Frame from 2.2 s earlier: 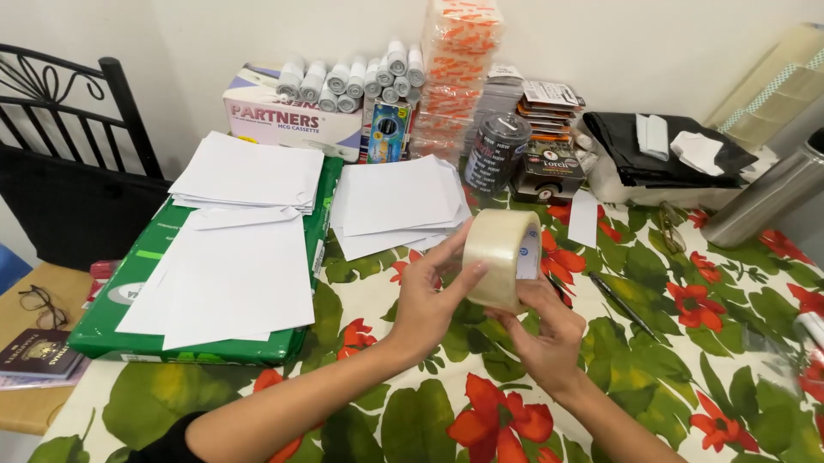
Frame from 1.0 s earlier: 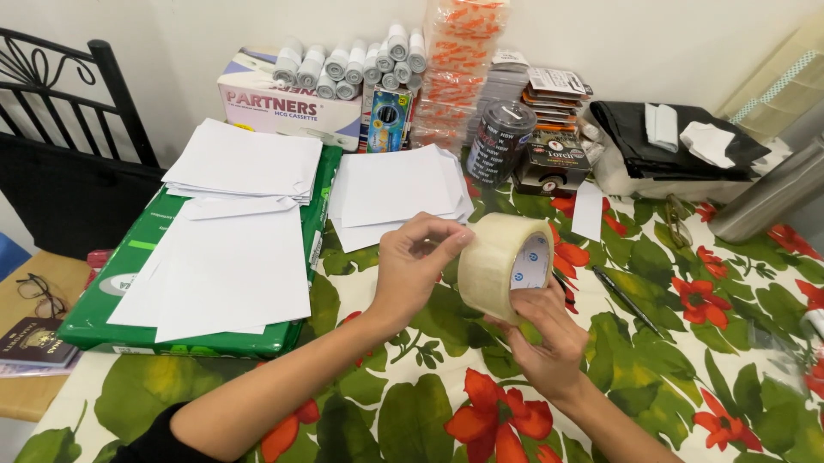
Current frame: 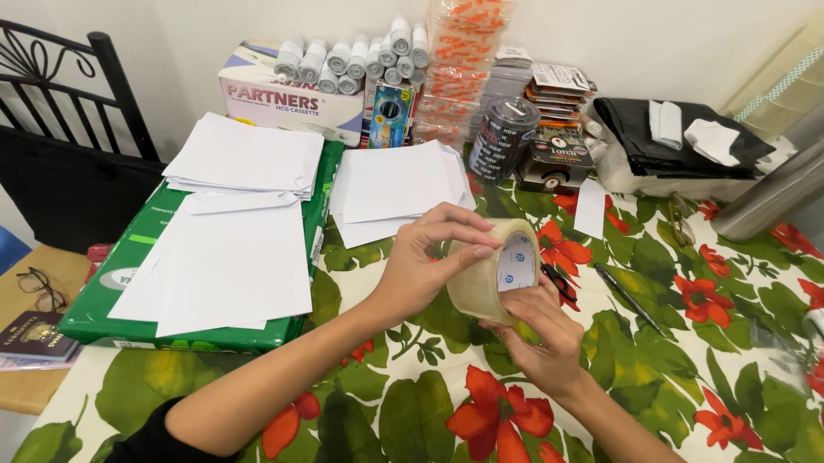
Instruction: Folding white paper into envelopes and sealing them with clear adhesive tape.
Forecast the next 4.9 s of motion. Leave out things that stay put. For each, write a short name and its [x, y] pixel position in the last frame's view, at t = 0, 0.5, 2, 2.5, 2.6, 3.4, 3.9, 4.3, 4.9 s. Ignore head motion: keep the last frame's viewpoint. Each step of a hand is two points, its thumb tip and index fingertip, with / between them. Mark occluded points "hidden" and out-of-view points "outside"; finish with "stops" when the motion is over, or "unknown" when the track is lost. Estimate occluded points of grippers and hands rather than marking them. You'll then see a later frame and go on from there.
roll of clear adhesive tape: [494, 270] [486, 269] [491, 277] [509, 285] [505, 283] [485, 299] [475, 292] [498, 268] [536, 247]
left hand: [488, 248]/[496, 242] [464, 233]/[473, 233] [463, 235]/[468, 196] [513, 232]/[537, 196] [505, 223]/[533, 172] [490, 228]/[593, 167] [491, 232]/[544, 144] [506, 260]/[495, 127] [494, 262]/[501, 163]
right hand: [485, 321]/[498, 309] [471, 328]/[489, 301] [501, 311]/[500, 280] [502, 294]/[499, 280] [497, 299]/[496, 287] [512, 236]/[516, 220] [482, 295]/[477, 294] [502, 299]/[495, 283] [541, 289]/[535, 272]

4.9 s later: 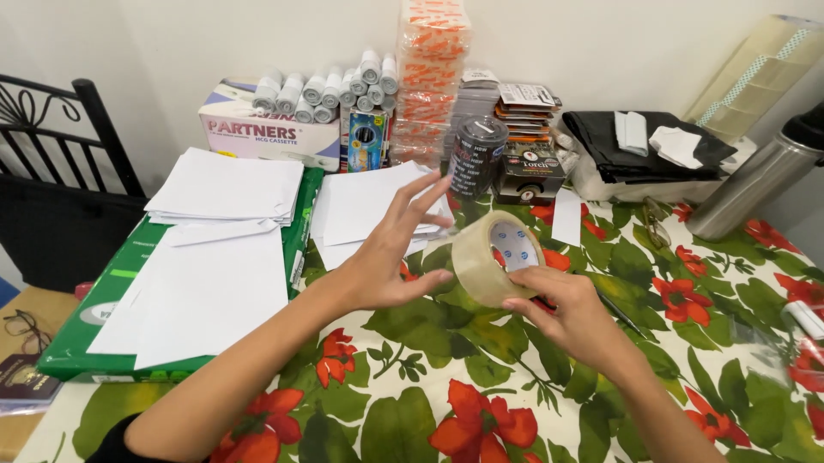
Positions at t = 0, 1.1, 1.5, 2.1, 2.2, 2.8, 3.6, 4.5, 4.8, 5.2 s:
roll of clear adhesive tape: [497, 258] [523, 248] stops
folded white paper envelope: [368, 203] [368, 203] [374, 204] [372, 206] [370, 208] [363, 213] [411, 246] [399, 231] [406, 220] [411, 211]
left hand: [454, 275]/[452, 182] [395, 369]/[374, 369] [391, 365]/[374, 371] [390, 364]/[374, 369] [389, 364]/[375, 368] [385, 361]/[379, 359] [398, 169]/[414, 192] [398, 176]/[409, 182] [368, 161]/[378, 169] [362, 191]/[389, 177]
right hand: [507, 300]/[501, 283] [415, 193]/[438, 204] [429, 188]/[444, 184] [417, 185]/[427, 183] [407, 192]/[425, 182] [399, 172]/[404, 161] [457, 198]/[462, 168] [455, 193]/[458, 179] [497, 191]/[515, 157] [525, 172]/[494, 156]

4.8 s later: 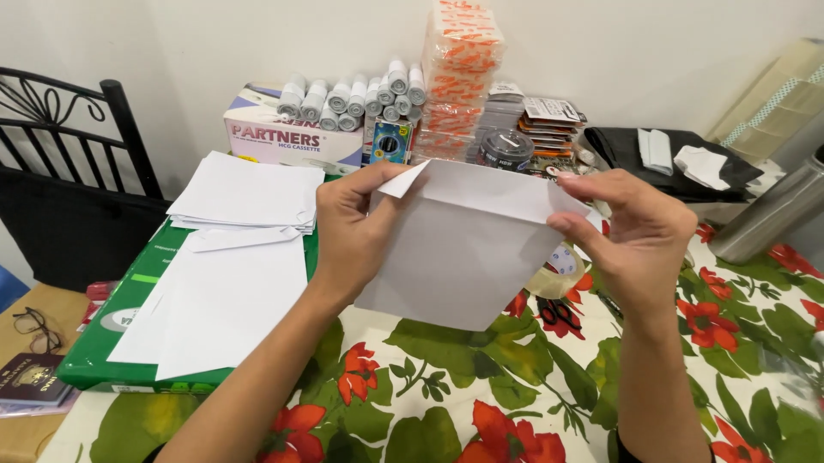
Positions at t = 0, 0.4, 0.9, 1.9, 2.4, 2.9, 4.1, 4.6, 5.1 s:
folded white paper envelope: [463, 244] [471, 236] [467, 261] [463, 300] [469, 295] [468, 298] [435, 300] [423, 290] [418, 296]
left hand: [418, 178]/[426, 186] [412, 210]/[443, 196] [405, 195]/[429, 188] [417, 243]/[465, 232] [415, 243]/[467, 232] [414, 241]/[467, 230] [433, 241]/[438, 226] [438, 198]/[426, 209] [444, 203]/[436, 210]
right hand: [548, 213]/[570, 179] [580, 196]/[552, 179] [587, 235]/[590, 169] [538, 269]/[511, 277] [550, 257]/[509, 268] [542, 257]/[514, 272] [511, 276]/[515, 259] [505, 266]/[507, 264] [500, 304]/[491, 268]

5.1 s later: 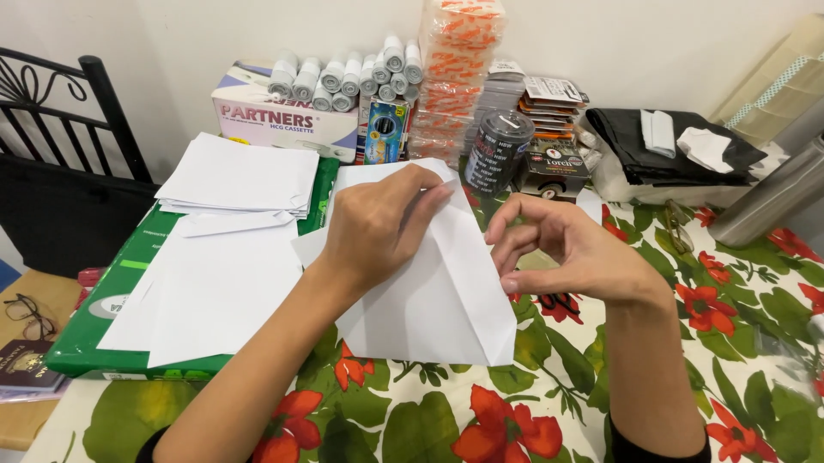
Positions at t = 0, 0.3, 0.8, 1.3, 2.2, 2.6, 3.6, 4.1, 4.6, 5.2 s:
folded white paper envelope: [415, 280] [422, 303] [430, 291] [428, 294] [422, 295] [421, 295] [408, 289] [463, 244] [471, 251] [519, 270]
left hand: [442, 183]/[434, 191] [440, 188]/[453, 198] [403, 193]/[432, 199] [427, 209]/[440, 217] [430, 208]/[441, 218] [431, 209]/[438, 219] [455, 211]/[457, 213] [528, 283]/[475, 141] [438, 219]/[474, 209] [436, 232]/[463, 179]
right hand: [499, 289]/[490, 251] [485, 260]/[495, 249] [505, 290]/[478, 255] [497, 302]/[481, 275] [493, 306]/[483, 286] [493, 306]/[482, 286] [487, 291]/[471, 272] [500, 241]/[513, 251] [510, 214]/[525, 163] [544, 190]/[561, 161]

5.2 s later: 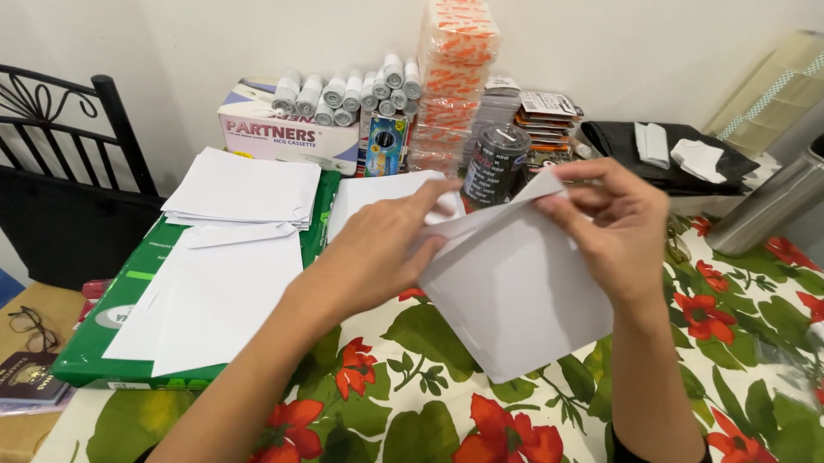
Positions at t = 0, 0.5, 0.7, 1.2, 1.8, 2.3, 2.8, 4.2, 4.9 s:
folded white paper envelope: [515, 277] [482, 286] [471, 281] [474, 283] [479, 284] [477, 302] [464, 302] [460, 287] [465, 274]
left hand: [435, 241]/[460, 190] [465, 229]/[446, 212] [474, 251]/[465, 195] [448, 232]/[481, 214] [459, 232]/[472, 229] [459, 250]/[480, 252] [464, 222]/[476, 246] [454, 245]/[450, 240] [429, 226]/[429, 218]
right hand: [538, 200]/[553, 172] [498, 232]/[497, 211] [496, 236]/[493, 225] [482, 232]/[480, 230] [495, 237]/[499, 233] [494, 231]/[498, 225] [479, 237]/[492, 231] [474, 250]/[483, 248] [491, 216]/[505, 216]

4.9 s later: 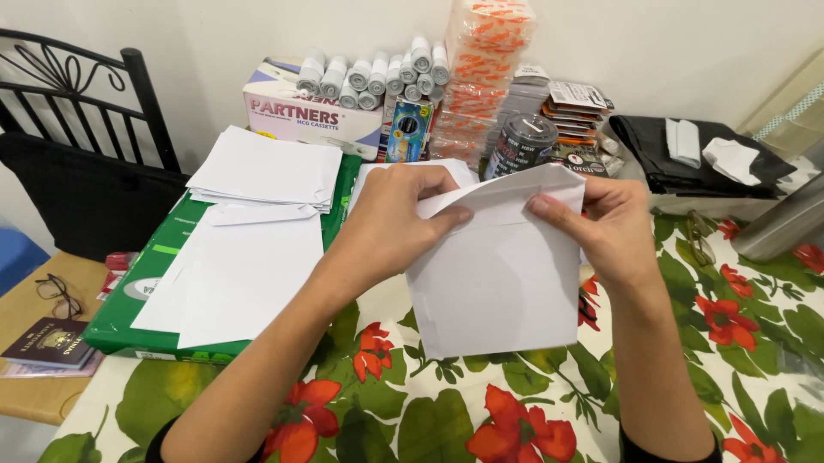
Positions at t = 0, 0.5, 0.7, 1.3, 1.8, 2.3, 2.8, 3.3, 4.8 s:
folded white paper envelope: [496, 264] [476, 264] [476, 232] [439, 221] [432, 240] [434, 262] [431, 237] [442, 245] [454, 260]
left hand: [462, 213]/[463, 204] [436, 207]/[439, 192] [432, 176]/[424, 165] [428, 151]/[414, 98] [443, 175]/[432, 142] [453, 173]/[469, 163] [440, 139]/[440, 194] [447, 153]/[454, 188] [479, 196]/[462, 217]
right hand: [525, 206]/[538, 207] [526, 165]/[535, 173] [550, 141]/[554, 146] [555, 158]/[569, 181] [504, 169]/[529, 161] [516, 181]/[463, 171] [505, 186]/[469, 184] [496, 194]/[482, 183] [488, 192]/[482, 200]

